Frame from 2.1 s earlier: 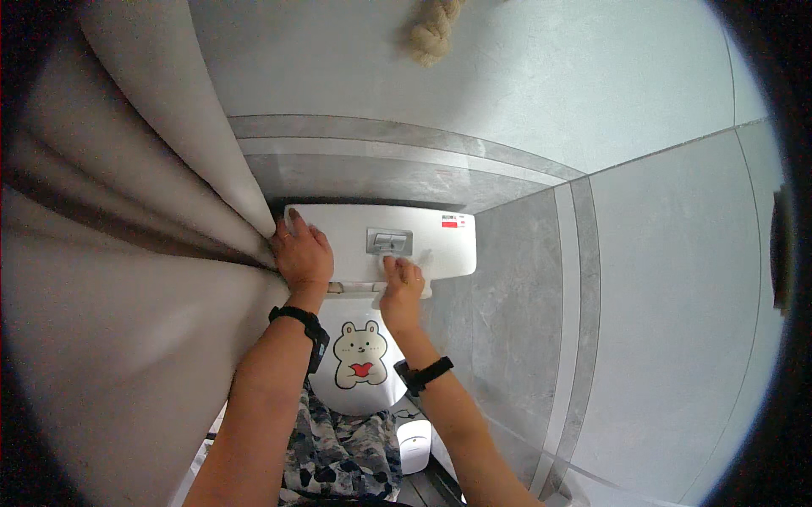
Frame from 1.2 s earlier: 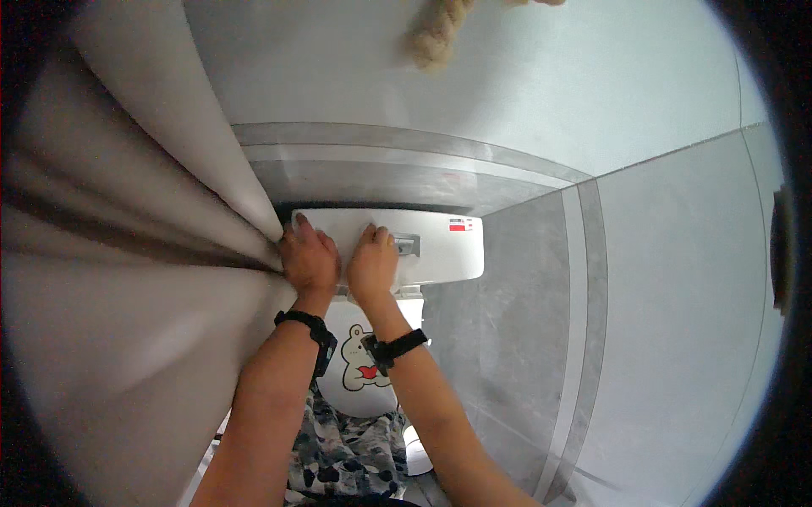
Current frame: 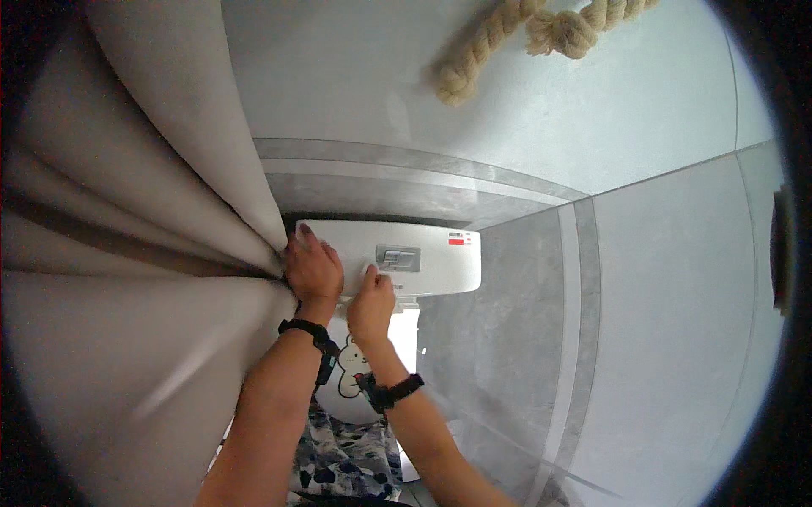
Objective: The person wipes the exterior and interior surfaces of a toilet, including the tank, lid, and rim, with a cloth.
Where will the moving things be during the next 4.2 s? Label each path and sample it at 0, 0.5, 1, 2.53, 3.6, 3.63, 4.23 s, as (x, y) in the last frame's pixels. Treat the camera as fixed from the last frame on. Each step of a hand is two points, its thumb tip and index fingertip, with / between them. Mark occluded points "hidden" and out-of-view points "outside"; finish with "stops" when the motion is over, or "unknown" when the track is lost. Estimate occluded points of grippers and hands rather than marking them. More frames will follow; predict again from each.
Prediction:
white wiping cloth: (395, 299) (398, 294) (330, 263) (464, 268) (420, 232) (429, 233) (466, 266)
left hand: (326, 241)/(308, 221) (324, 242)/(309, 221) (323, 328)/(300, 298) (332, 344)/(317, 298) (320, 290)/(275, 238) (321, 292)/(275, 238) (300, 280)/(279, 246)
right hand: (370, 288)/(377, 264) (351, 255)/(377, 237) (309, 269)/(322, 241) (436, 277)/(452, 256) (408, 242)/(418, 218) (424, 244)/(435, 221) (458, 268)/(482, 264)

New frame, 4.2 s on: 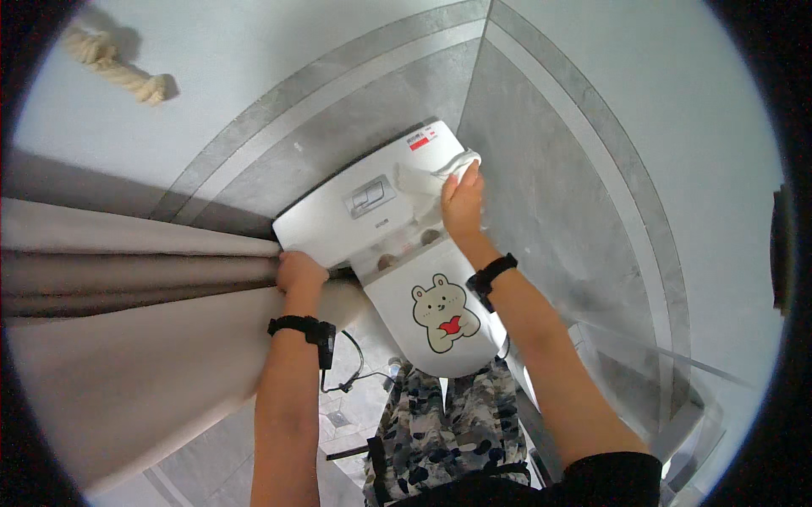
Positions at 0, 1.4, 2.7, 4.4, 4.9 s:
white wiping cloth: (457, 166) (373, 273) (426, 239) (486, 226) hidden
left hand: (321, 272)/(290, 256) (307, 282)/(273, 267) (304, 284)/(265, 264) (313, 280)/(291, 258) (306, 284)/(290, 261)
right hand: (449, 173)/(472, 153) (375, 291)/(369, 278) (400, 257)/(402, 252) (481, 243)/(481, 232) (473, 225)/(474, 217)

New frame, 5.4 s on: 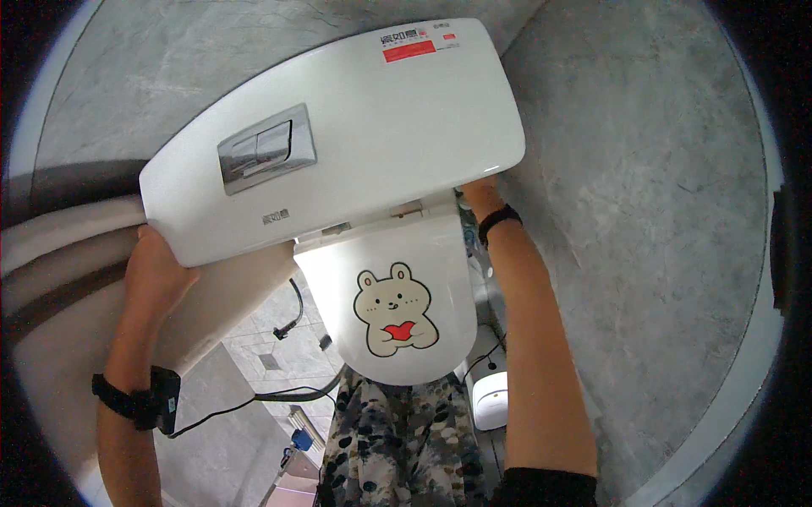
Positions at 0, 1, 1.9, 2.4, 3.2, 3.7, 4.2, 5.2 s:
white wiping cloth: hidden (353, 217) (298, 238) (350, 241) (448, 248) (322, 235) (447, 267) (437, 231)
left hand: (190, 260)/(167, 229) (186, 259)/(160, 230) (197, 259)/(157, 222) (207, 254)/(159, 220) (186, 254)/(159, 222) (187, 248)/(170, 219) (188, 246)/(178, 244) (179, 228)/(172, 209)
right hand: (454, 149)/(461, 135) (339, 224)/(344, 210) (293, 255)/(292, 241) (351, 214)/(349, 208) (425, 262)/(458, 238) (334, 278)/(325, 244) (423, 305)/(434, 275) (406, 253)/(425, 227)

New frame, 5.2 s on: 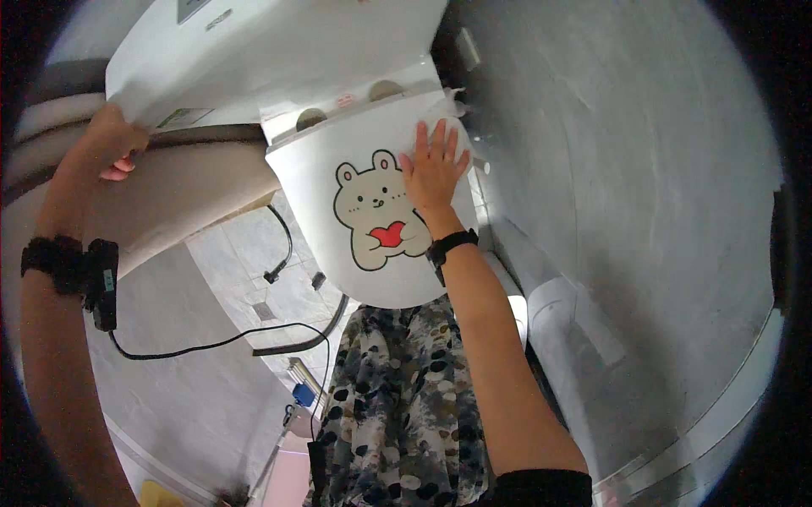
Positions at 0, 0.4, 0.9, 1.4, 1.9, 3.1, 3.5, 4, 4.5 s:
white wiping cloth: (438, 127) (470, 211) (397, 258) (473, 196) (408, 113) (403, 264) (462, 254) (421, 276) (350, 213)
left hand: (138, 135)/(134, 120) (127, 124)/(123, 121) (142, 91)/(137, 90) (147, 94)/(138, 106) (160, 114)/(155, 114) (162, 122)/(153, 131) (169, 104)/(161, 113) (163, 120)/(157, 128) (155, 125)/(149, 124)
right hand: (403, 154)/(423, 122) (425, 224)/(447, 199) (355, 291)/(363, 266) (431, 210)/(458, 190) (337, 134)/(376, 105) (395, 300)/(400, 273) (412, 279)/(436, 257) (372, 293)/(386, 267) (306, 230)/(319, 193)

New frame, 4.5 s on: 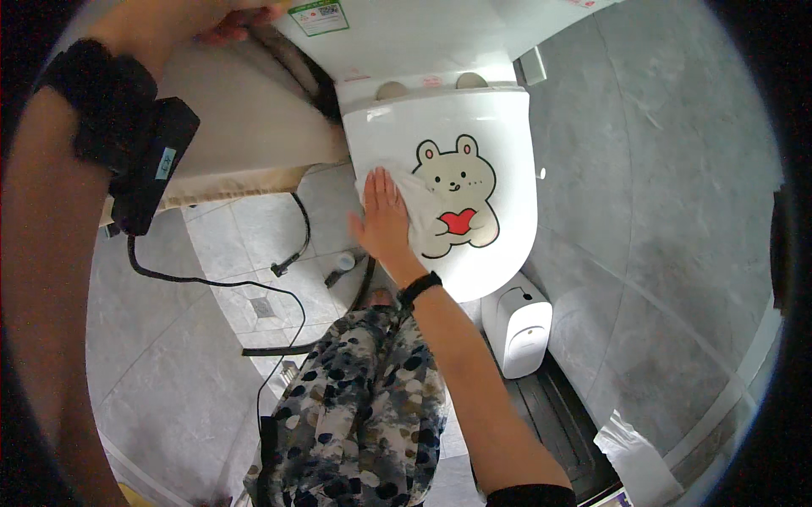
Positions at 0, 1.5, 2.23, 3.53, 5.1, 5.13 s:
white wiping cloth: (409, 198) (436, 112) (370, 127) (541, 271) (532, 172) (528, 157)
left hand: (241, 24)/(229, 23) (268, 16)/(257, 16) (277, 16)/(265, 18) outside outside outside/(204, 2)
right hand: (354, 209)/(378, 170) (375, 100)/(386, 95) (348, 154)/(346, 139) (565, 261)/(558, 259) (531, 170)/(519, 176) (526, 151)/(516, 161)

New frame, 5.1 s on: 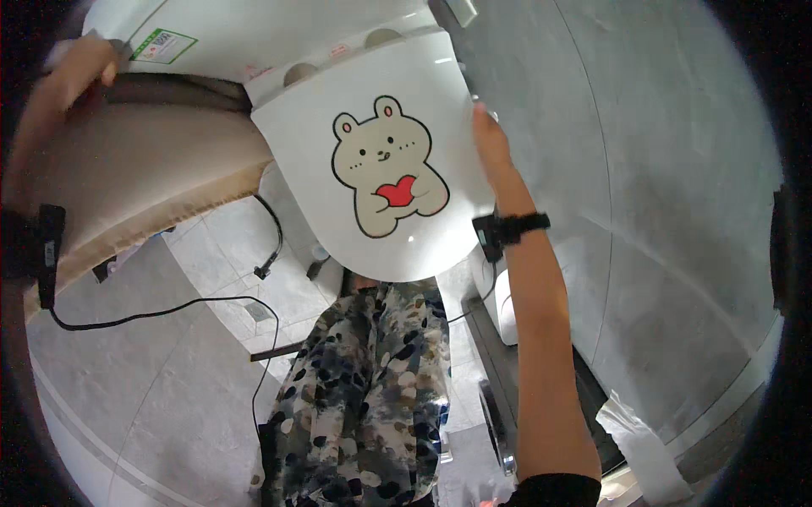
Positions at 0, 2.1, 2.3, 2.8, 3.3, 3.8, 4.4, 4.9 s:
white wiping cloth: (481, 106) (407, 282) (422, 252) (415, 252) (415, 252) (415, 252) (445, 238) (441, 283)
right hand: (475, 101)/(472, 113) (424, 265)/(417, 263) (437, 251)/(445, 244) (484, 115)/(501, 113) (490, 101)/(487, 101) (495, 101)/(501, 93) (412, 258)/(410, 231) (446, 277)/(451, 260)

